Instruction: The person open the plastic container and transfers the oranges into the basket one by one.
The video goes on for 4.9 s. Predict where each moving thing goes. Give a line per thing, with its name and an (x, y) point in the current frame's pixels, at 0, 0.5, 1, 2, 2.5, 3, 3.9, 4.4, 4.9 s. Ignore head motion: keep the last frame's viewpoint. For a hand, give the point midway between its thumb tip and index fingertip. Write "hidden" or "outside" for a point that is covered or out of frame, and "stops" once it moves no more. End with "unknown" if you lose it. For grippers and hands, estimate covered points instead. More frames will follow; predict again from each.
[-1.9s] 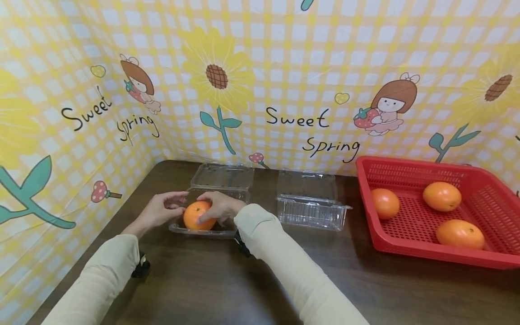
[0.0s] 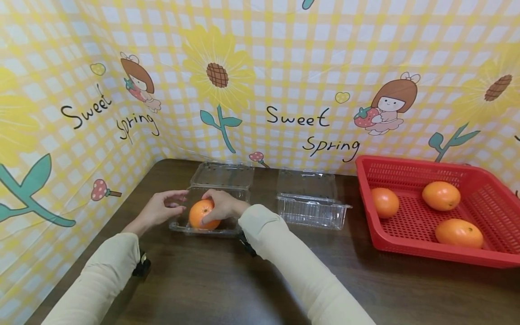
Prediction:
orange: (205, 216) (207, 215) (204, 210) (202, 200) (216, 190) (249, 171) (341, 144) (366, 141) (386, 148)
right hand: (195, 210) (197, 209) (194, 204) (194, 195) (208, 186) (240, 167) (334, 138) (359, 137) (379, 144)

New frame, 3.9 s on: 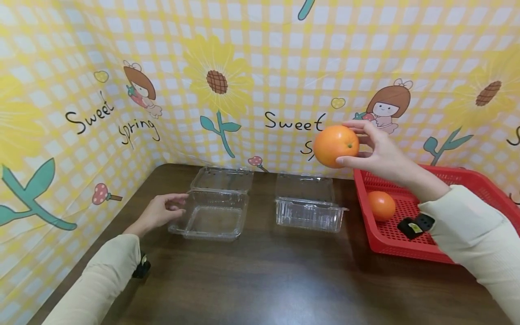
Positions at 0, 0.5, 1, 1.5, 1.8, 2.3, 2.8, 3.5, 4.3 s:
orange: (336, 147) (359, 144) (381, 151) (395, 156) (398, 160) (407, 166) (409, 173) (404, 182) (404, 184)
right hand: (329, 142) (354, 140) (374, 147) (390, 153) (394, 156) (404, 162) (403, 169) (399, 176) (397, 179)

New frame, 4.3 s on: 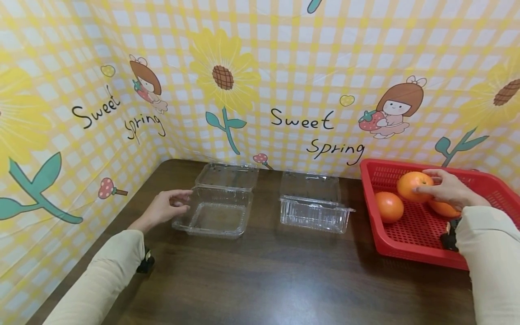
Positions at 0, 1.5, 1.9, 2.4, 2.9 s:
orange: (415, 187) (416, 233) stops
right hand: (407, 180) (388, 162) (376, 161) (365, 163) unknown

